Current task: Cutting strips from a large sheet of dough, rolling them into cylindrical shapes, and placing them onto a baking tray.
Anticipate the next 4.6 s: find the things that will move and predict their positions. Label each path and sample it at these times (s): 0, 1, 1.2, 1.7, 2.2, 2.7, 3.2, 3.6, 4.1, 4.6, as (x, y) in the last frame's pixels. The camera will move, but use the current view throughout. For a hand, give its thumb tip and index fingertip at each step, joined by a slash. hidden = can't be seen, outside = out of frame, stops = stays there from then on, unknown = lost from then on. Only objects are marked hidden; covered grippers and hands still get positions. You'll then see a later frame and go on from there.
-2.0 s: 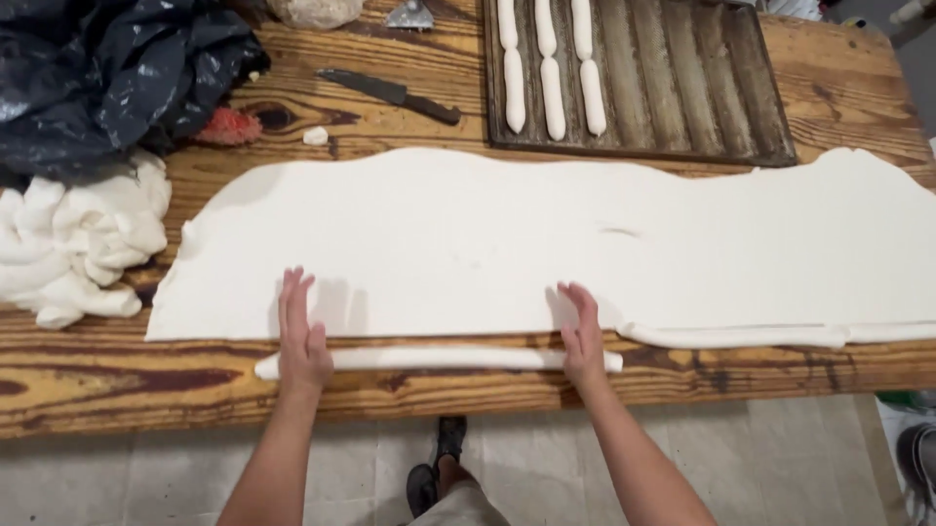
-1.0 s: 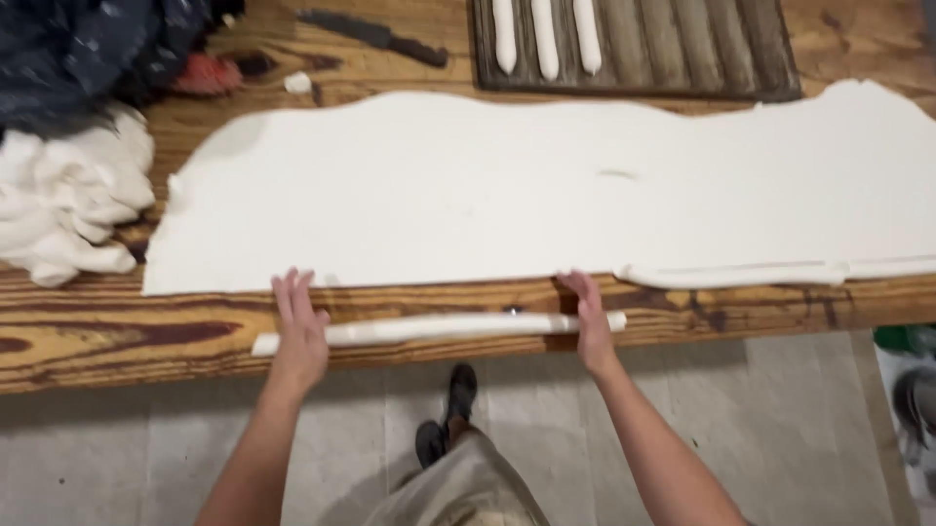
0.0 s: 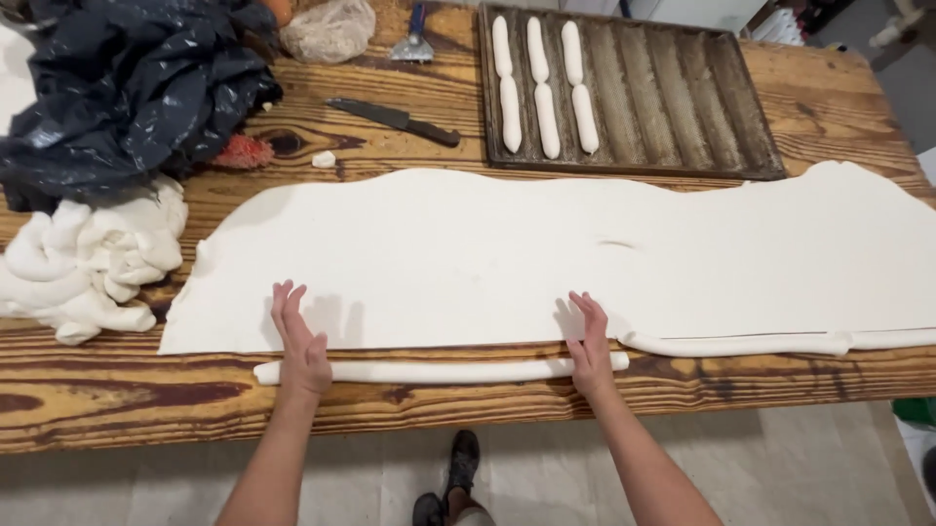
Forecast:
long white dough roll: (442, 373) (452, 391) (452, 391) (451, 378) (453, 362) stops
small dough end scrap: hidden hidden hidden hidden hidden hidden hidden hidden (613, 356) (661, 354)
left hand: (323, 332)/(304, 285) (329, 379)/(317, 341) (328, 352)/(311, 315) (326, 352)/(310, 311) (337, 370)/(321, 333) (318, 368)/(309, 330) (328, 369)/(319, 330) (308, 398)/(292, 364) (261, 396)/(291, 388) (209, 373)/(220, 371)
right hand: (571, 336)/(584, 298) (584, 371)/(582, 338) (578, 343)/(580, 305) (575, 340)/(582, 306) (585, 357)/(588, 320) (590, 359)/(603, 322) (580, 328)/(591, 292) (592, 377)/(598, 342) (610, 364)/(605, 352) (670, 337)/(651, 337)

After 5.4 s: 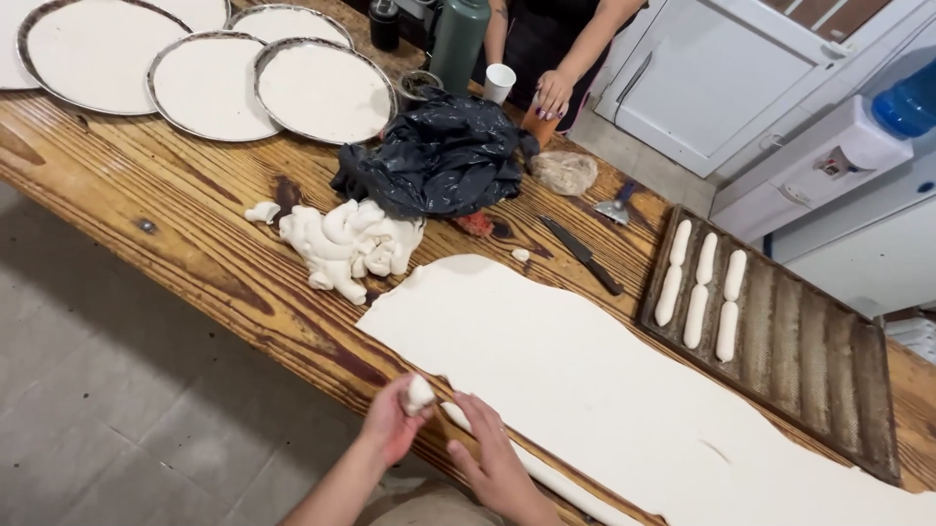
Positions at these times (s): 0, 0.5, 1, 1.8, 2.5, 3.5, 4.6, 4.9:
long white dough roll: (538, 470) (538, 470) (538, 470) (543, 463) (542, 458) (538, 465) (515, 469) (518, 462)
left hand: (411, 371)/(421, 373) (378, 254)/(357, 214) (365, 340)/(364, 330) (536, 456)/(542, 407) (548, 474)/(552, 424) (503, 451)/(509, 416) (462, 399)/(466, 375) (449, 391)/(451, 361)
right hand: (453, 443)/(455, 399) (540, 511)/(546, 490) outside (599, 491)/(623, 466) (595, 505)/(606, 474) (600, 513)/(618, 483) (582, 462)/(551, 433) (561, 443)/(559, 417)

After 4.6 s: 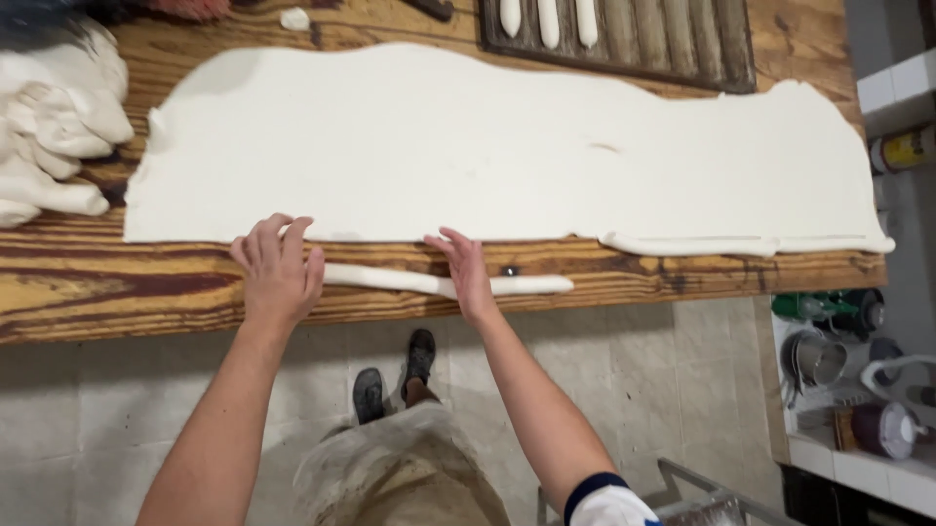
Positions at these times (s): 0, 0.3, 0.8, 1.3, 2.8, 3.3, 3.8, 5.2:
long white dough roll: (421, 282) (420, 275) (416, 275) (411, 260) (419, 277) (421, 263) (421, 259) (433, 264)
left hand: (321, 251)/(310, 223) (303, 251)/(283, 217) (306, 249)/(286, 217) (303, 248)/(285, 217) (296, 251)/(284, 225) (306, 254)/(289, 222) (305, 254)/(289, 223) (307, 254)/(290, 233)
right hand: (480, 239)/(440, 227) (450, 234)/(438, 207) (444, 243)/(430, 224) (426, 225)/(431, 191) (440, 266)/(438, 229) (439, 253)/(446, 214) (432, 244)/(445, 204) (485, 198)/(467, 177)

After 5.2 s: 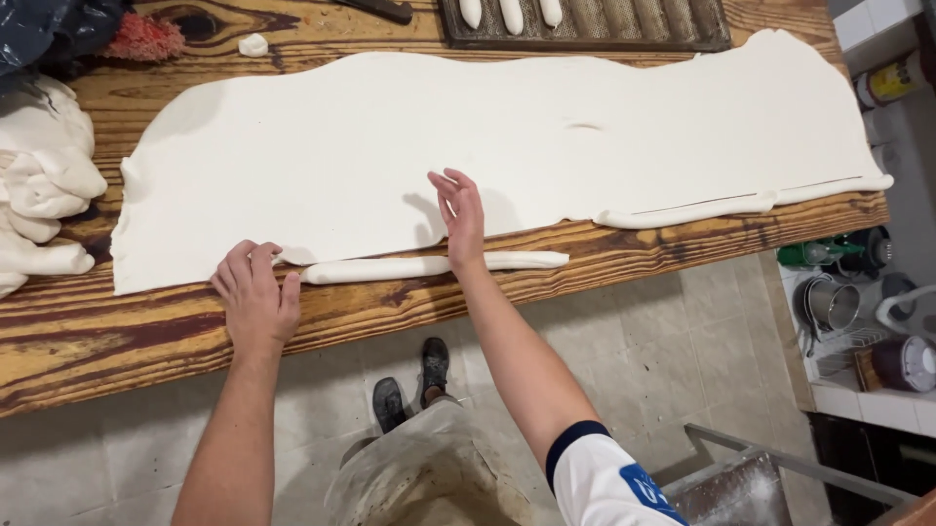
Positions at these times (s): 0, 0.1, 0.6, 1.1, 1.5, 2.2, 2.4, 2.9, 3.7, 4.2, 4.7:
long white dough roll: (427, 266) (428, 270) (428, 263) (430, 265) (431, 257) (433, 270) (432, 261) (434, 287) (377, 284) (377, 291) (385, 301)
left hand: (297, 274)/(277, 255) (296, 275)/(277, 255) (296, 277)/(276, 253) (294, 274)/(274, 250) (296, 276)/(276, 251) (313, 279)/(297, 251) (426, 286)/(418, 245) (432, 322)/(438, 283) (432, 311)/(435, 279) (364, 305)/(342, 270) (362, 324)/(338, 288)
right hand: (468, 192)/(448, 173) (466, 207)/(444, 189) (445, 219)/(447, 186) (456, 250)/(459, 217) (475, 214)/(471, 179) (474, 261)/(454, 234) (491, 247)/(469, 221) (475, 221)/(452, 198) (464, 267)/(457, 233) (477, 268)/(452, 248) (434, 297)/(420, 267)

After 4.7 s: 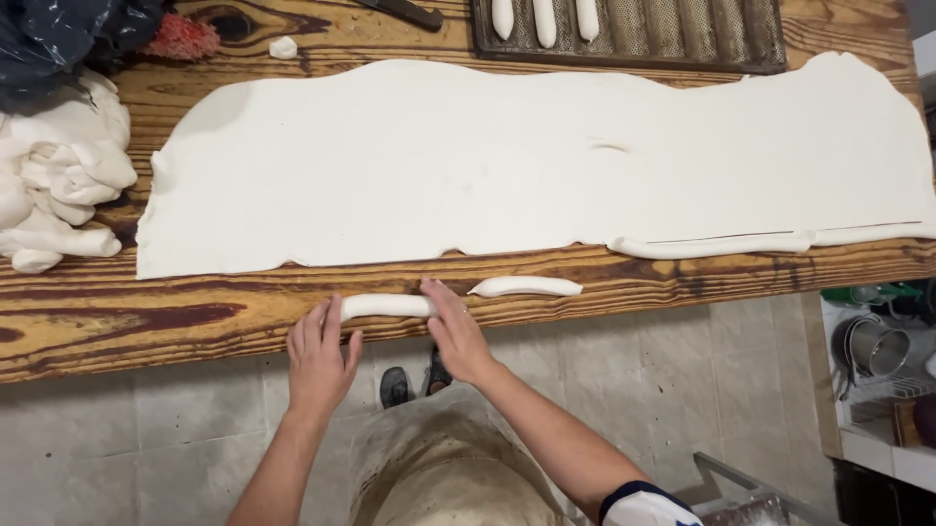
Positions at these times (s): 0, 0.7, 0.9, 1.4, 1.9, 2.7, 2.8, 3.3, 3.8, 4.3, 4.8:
long white dough roll: (386, 305) (380, 280) (382, 292) (386, 286) (382, 287) (380, 283) (386, 293) stops
short white dough roll: (526, 285) (526, 285) (526, 285) (526, 285) (526, 285) (526, 285) (526, 285) (539, 286) (533, 279) (535, 278) (542, 270)
left hand: (359, 329)/(339, 292) (396, 289)/(366, 239) (393, 319)/(379, 272) (327, 305)/(337, 269) (388, 325)/(372, 276) (394, 331)/(385, 270) (393, 341)/(385, 286) (501, 296)/(493, 265) (494, 287)/(479, 262) (532, 295)/(515, 253) (555, 300)/(546, 253)
right hand: (430, 311)/(420, 279) (400, 271)/(407, 228) (408, 298)/(400, 262) (456, 274)/(443, 245) (396, 313)/(399, 270) (392, 318)/(393, 269) (408, 336)/(408, 289) (572, 300)/(582, 269) (559, 298)/(565, 262) (550, 289)/(561, 247) (543, 293)/(549, 253)

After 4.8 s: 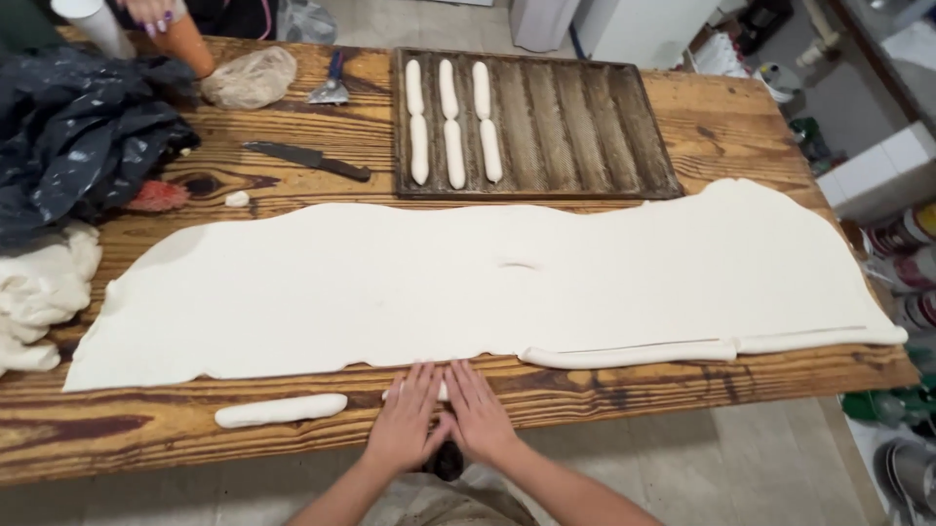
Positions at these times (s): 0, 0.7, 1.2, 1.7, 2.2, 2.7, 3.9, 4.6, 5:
long white dough roll: (281, 411) (281, 411) (281, 411) (281, 411) (285, 431) (364, 399) (531, 132) (527, 136) (529, 127)
short white dough roll: (433, 390) (430, 370) (446, 423) (458, 398) (521, 345) (572, 270) (519, 67) stops
left hand: (451, 421)/(440, 373) (447, 400)/(429, 356) (420, 439)/(415, 420) (405, 423)/(401, 400) (283, 450)/(301, 415) (375, 421)/(373, 397) (518, 125)/(511, 131) (512, 107)/(519, 110) (511, 131)/(516, 136)
right hand: (444, 414)/(448, 374) (448, 400)/(450, 360) (469, 429)/(467, 407) (467, 377)/(448, 389) (526, 341)/(515, 332) (573, 267)/(559, 263) (551, 116)/(533, 122) (551, 103)/(530, 111) (559, 126)/(537, 138)

